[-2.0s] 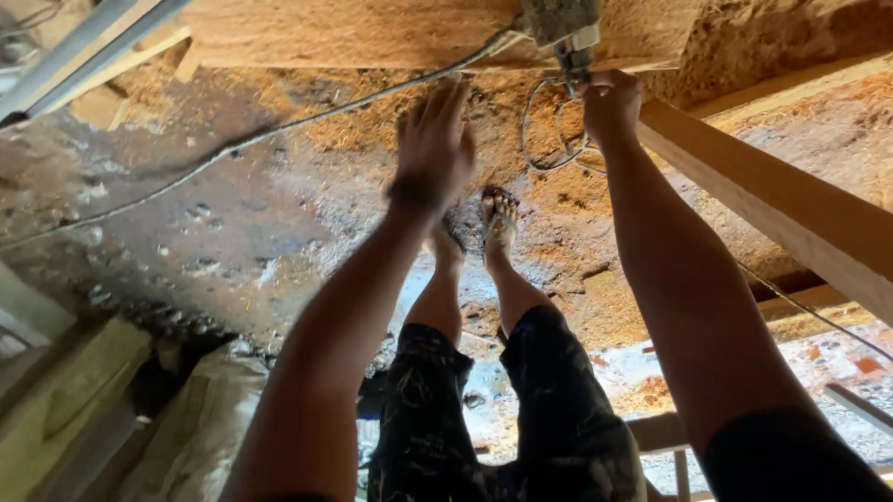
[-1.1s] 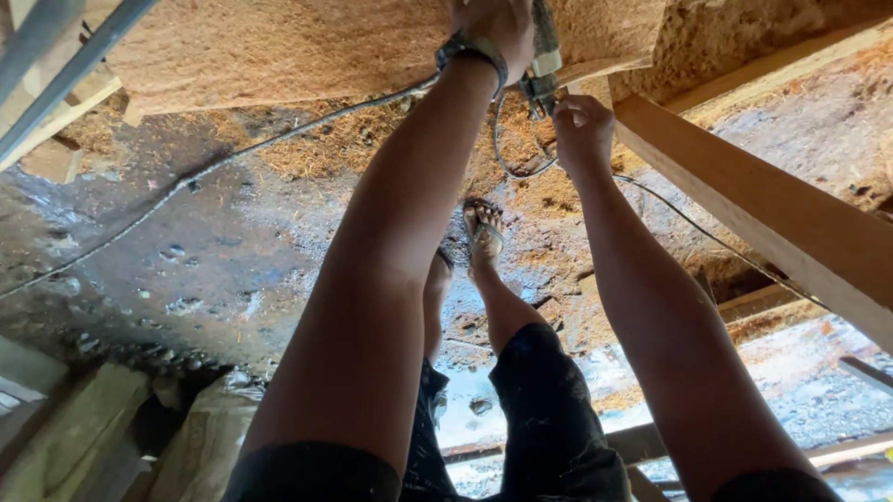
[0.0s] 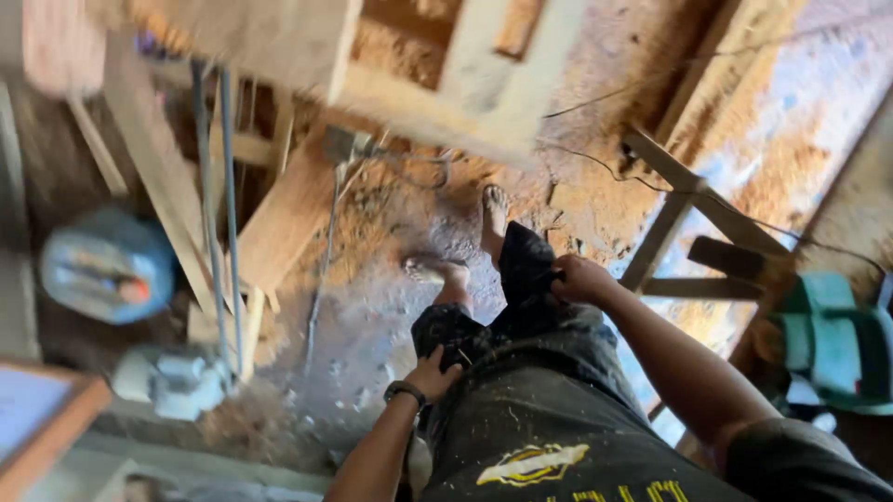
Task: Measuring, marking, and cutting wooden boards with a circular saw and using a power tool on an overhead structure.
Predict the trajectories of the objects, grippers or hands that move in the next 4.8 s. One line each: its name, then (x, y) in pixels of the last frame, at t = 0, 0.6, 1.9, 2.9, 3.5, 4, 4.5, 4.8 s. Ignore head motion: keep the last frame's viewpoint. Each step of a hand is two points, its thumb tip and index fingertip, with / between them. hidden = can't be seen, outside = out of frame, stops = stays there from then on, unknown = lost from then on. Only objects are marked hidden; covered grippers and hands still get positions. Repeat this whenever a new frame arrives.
left hand: (464, 362)/(444, 344) (672, 207)/(658, 178) outside outside outside outside outside outside
right hand: (551, 281)/(551, 272) (888, 161)/(886, 143) outside outside unknown

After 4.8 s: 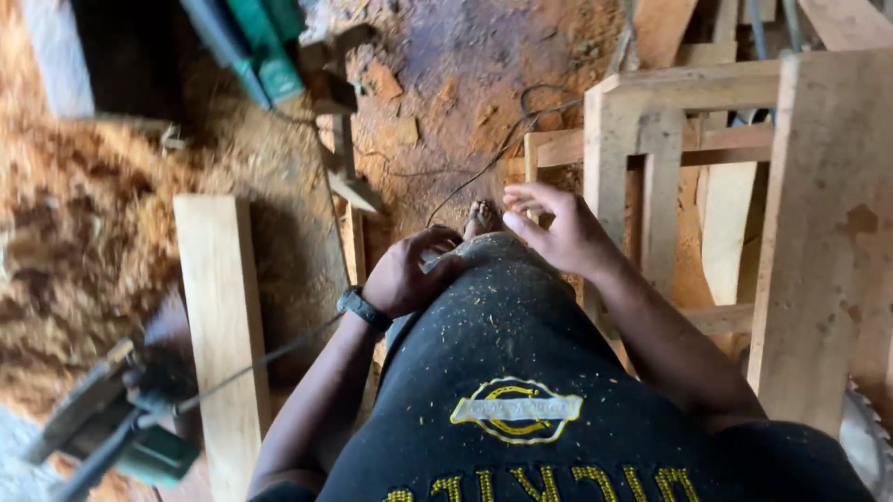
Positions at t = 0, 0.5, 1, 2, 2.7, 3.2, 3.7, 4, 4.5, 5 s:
left hand: (463, 259)/(462, 236) (522, 201)/(521, 175) (510, 64)/(508, 45) outside (649, 40)/(652, 56) (635, 74)/(633, 85) (633, 73)/(637, 87) (635, 71)/(636, 84) (634, 67)/(639, 85) (641, 69)/(652, 85)
right hand: (503, 220)/(502, 192) (594, 222)/(588, 231) (590, 109)/(581, 125) (610, 2)/(590, 16) (604, 88)/(603, 88) (598, 93)/(595, 94) (599, 102)/(598, 101) (602, 100)/(601, 99) stops

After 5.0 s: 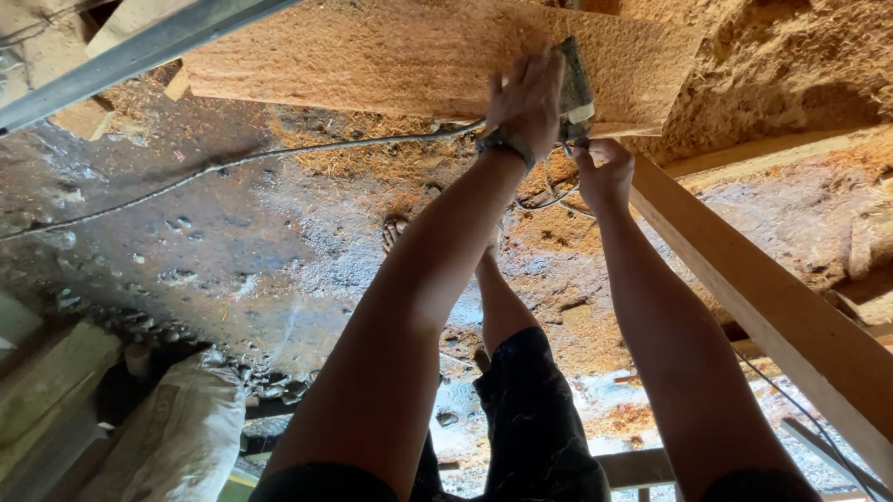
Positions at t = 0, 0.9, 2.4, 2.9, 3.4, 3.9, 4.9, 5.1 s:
black plug with white adapter: (578, 125) (581, 121) (585, 128) (586, 126) (588, 122) (587, 121) (582, 121) (577, 144)
left hand: (537, 100)/(559, 49) (538, 95)/(559, 46) (544, 100)/(561, 49) (544, 101)/(562, 47) (541, 97)/(563, 46) (533, 110)/(564, 47) (540, 121)/(548, 76) (542, 133)/(551, 81)
right hand: (579, 148)/(579, 144) (587, 146)/(583, 145) (576, 151)/(573, 154) (591, 149)/(604, 147) (590, 145)/(591, 138) (586, 152)/(604, 139) (585, 151)/(586, 143) (575, 175)/(571, 173)

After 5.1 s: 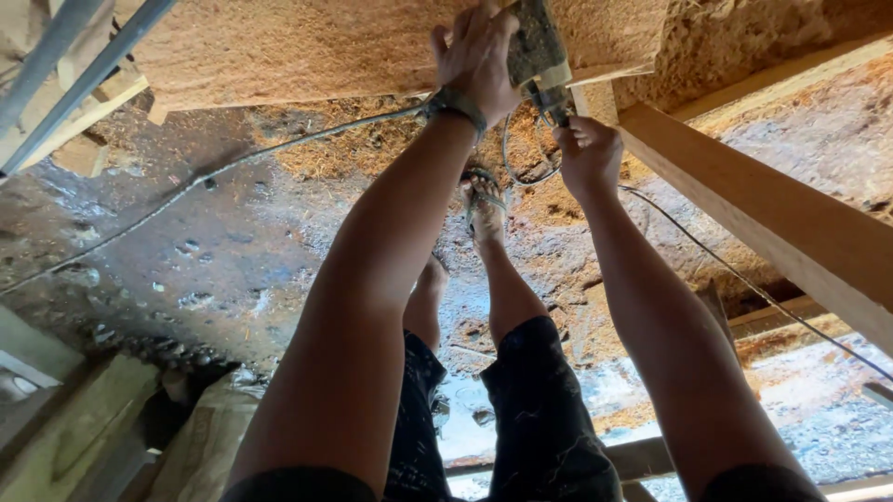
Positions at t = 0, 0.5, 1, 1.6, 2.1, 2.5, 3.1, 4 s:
left hand: (516, 87)/(514, 27) (505, 89)/(515, 34) (494, 85)/(519, 44) (492, 79)/(523, 43) (499, 85)/(521, 35) (516, 97)/(518, 25) (495, 78)/(515, 39) (486, 90)/(515, 42)
right hand: (559, 127)/(555, 126) (557, 123)/(557, 118) (556, 127)/(559, 125) (555, 121)/(561, 125) (551, 128)/(563, 118) (564, 123)/(562, 122) (559, 96)/(566, 109) (552, 115)/(562, 124)

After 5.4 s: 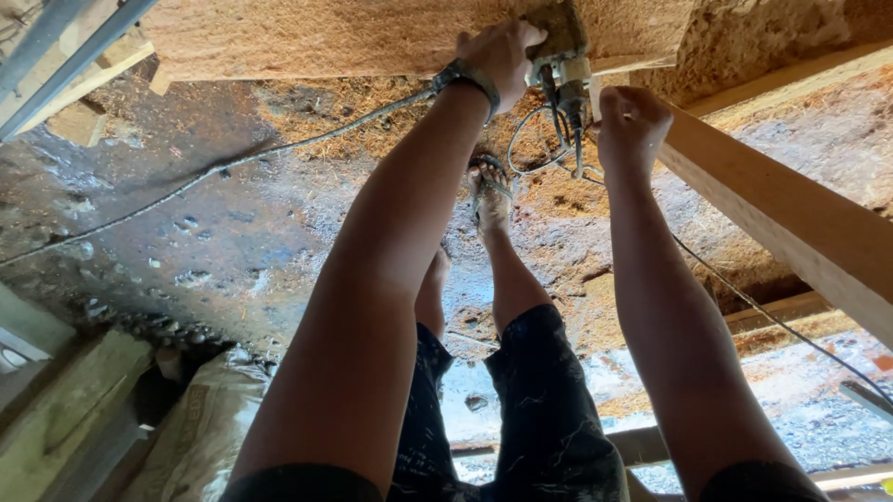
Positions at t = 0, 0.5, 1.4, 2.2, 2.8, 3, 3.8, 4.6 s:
black plug with white adapter: (573, 88) (574, 90) (623, 124) (582, 106) (582, 102) (586, 103) (573, 90) (568, 84)
slim black plug with cord: (548, 82) (548, 82) (548, 82) (548, 82) (544, 81) (544, 83) (539, 83) (487, 94)
left hand: (513, 79)/(542, 34) (515, 78)/(542, 35) (514, 77)/(538, 38) (507, 78)/(542, 32) (549, 91)/(539, 134) (550, 101)/(548, 127) (542, 104)/(541, 119) (494, 121)/(495, 124)
right hand: (607, 90)/(600, 93) (569, 108)/(568, 134) (616, 159)/(634, 159) (610, 121)/(592, 148) (610, 119)/(588, 148) (613, 119)/(592, 147) (595, 103)/(574, 132) (576, 94)/(567, 122)

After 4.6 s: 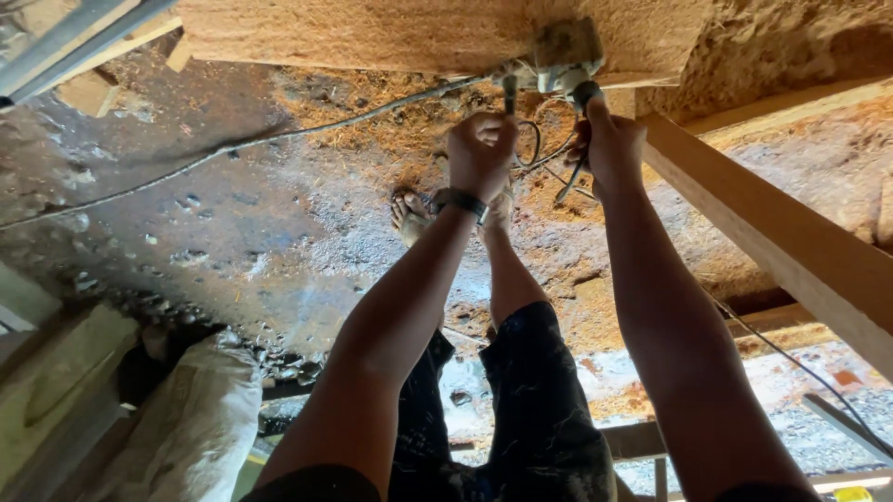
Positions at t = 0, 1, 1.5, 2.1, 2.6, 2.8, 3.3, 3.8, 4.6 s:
dusty grey extension socket box: (568, 49) (562, 51) (566, 32) (572, 24) (568, 28) (560, 24) (560, 24) (560, 24) hidden
black plug with white adapter: (583, 91) (582, 92) (583, 68) (577, 64) (582, 67) (582, 67) (582, 67) (582, 67) hidden
slim black plug with cord: (509, 93) (504, 19) hidden hidden hidden hidden (479, 19) hidden hidden
left hand: (512, 120)/(512, 123) (508, 51)/(503, 41) (520, 32)/(519, 16) (539, 46)/(553, 21) (539, 26)/(538, 21) (511, 8)/(520, 2) (435, 157)/(436, 138) outside/(286, 496) outside
right hand: (589, 100)/(578, 126) (581, 119)/(578, 136) (587, 88)/(584, 106) (584, 90)/(583, 106) (582, 91)/(591, 90) (603, 96)/(604, 98) (570, 307)/(572, 310) (600, 479)/(585, 486) outside

